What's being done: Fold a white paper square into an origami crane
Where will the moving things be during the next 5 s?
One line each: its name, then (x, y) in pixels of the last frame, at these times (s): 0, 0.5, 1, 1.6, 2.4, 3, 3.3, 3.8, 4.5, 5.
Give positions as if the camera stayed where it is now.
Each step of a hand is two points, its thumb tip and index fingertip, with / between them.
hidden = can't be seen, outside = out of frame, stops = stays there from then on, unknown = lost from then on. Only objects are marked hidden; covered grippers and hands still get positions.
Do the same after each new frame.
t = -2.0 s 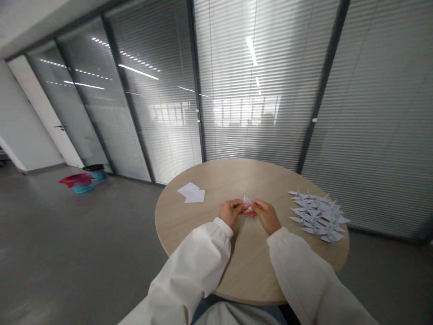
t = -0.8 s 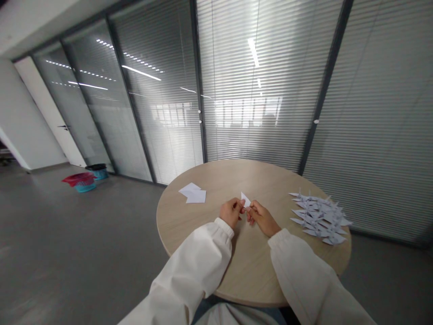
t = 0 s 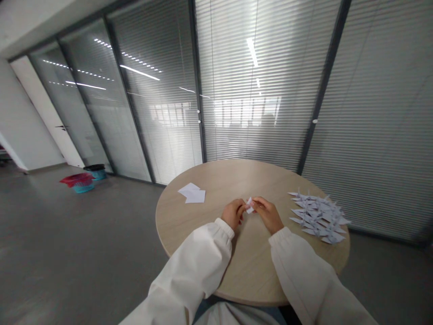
left hand: (249, 205)/(248, 212) (243, 198)/(244, 198) (245, 201)/(245, 198) (244, 200)/(245, 198) (248, 204)/(247, 204) (250, 205)/(247, 209) (247, 202)/(246, 205) (247, 202)/(248, 206) (243, 200)/(244, 207) (246, 204)/(247, 200)
right hand: (253, 202)/(249, 202) (251, 206)/(246, 203) (246, 212)/(246, 204) (249, 209)/(246, 205) (255, 201)/(253, 204) (255, 201)/(253, 201) (248, 206)/(249, 208) (250, 207)/(248, 209) (250, 206)/(246, 208) (253, 205)/(252, 208)

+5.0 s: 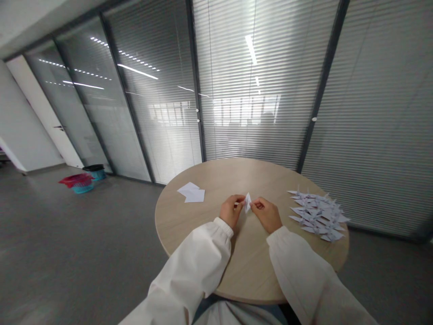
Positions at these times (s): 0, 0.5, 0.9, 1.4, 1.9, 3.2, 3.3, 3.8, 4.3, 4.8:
right hand: (252, 203)/(251, 207) (247, 207)/(246, 207) (245, 215)/(243, 205) (243, 219)/(242, 206) (247, 209)/(244, 205) (250, 203)/(248, 206) (250, 203)/(248, 206) (250, 204)/(248, 207) (250, 203)/(248, 206) (247, 206)/(246, 211)

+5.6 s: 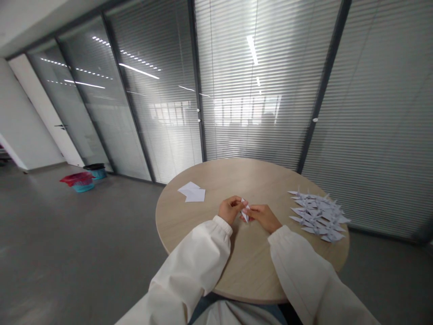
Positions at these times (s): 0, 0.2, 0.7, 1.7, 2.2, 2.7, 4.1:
partly folded white paper crane: (245, 210) (246, 211) (244, 210) (241, 209) (240, 208) (247, 201) (245, 202)
left hand: (248, 203)/(246, 205) (248, 203)/(246, 205) (245, 199)/(244, 205) (241, 196)/(241, 203) (235, 192)/(238, 201) (243, 197)/(240, 198) (247, 201)/(246, 203)
right hand: (244, 210)/(242, 216) (244, 211)/(241, 215) (243, 212)/(242, 216) (242, 217)/(243, 221) (243, 217)/(243, 221) (252, 202)/(251, 205) (248, 207)/(246, 204)

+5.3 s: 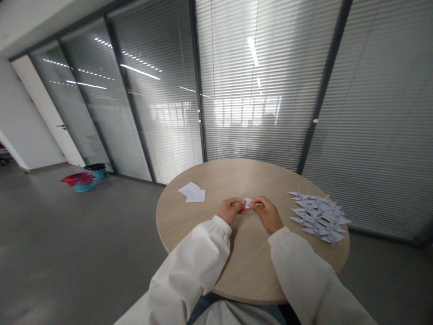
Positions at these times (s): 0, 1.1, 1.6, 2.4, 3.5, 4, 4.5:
right hand: (251, 204)/(252, 204) (251, 204)/(257, 199) (252, 205)/(256, 196) (253, 203)/(247, 197) (254, 202)/(251, 202) stops

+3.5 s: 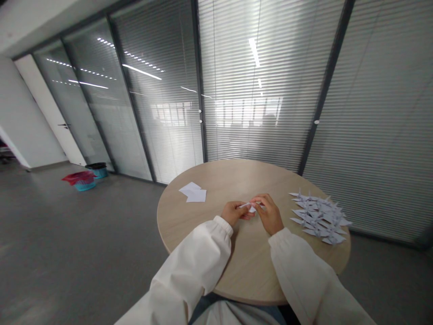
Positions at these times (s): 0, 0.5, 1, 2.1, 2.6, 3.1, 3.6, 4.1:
left hand: (253, 206)/(253, 208) (249, 204)/(251, 205) stops

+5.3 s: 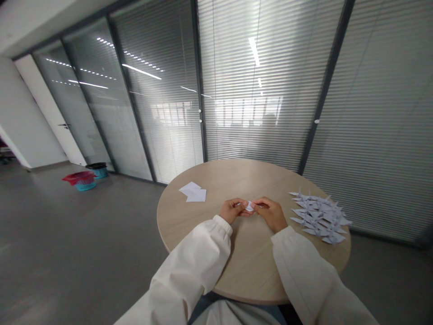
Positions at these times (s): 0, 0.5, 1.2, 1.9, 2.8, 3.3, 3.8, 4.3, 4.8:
left hand: (249, 204)/(250, 206) (251, 205)/(249, 207) (247, 199)/(246, 202) (250, 202)/(247, 204) (249, 203)/(246, 203) (247, 201)/(246, 205) (253, 208)/(248, 192) (249, 204)/(250, 203) (253, 209)/(253, 206)
right hand: (252, 204)/(252, 204) (252, 205)/(251, 205) (250, 207)/(248, 205) (251, 205)/(253, 204) (254, 205)/(257, 195) (252, 207)/(247, 200) (256, 201)/(254, 198) (255, 200)/(251, 201) (254, 203)/(251, 202)

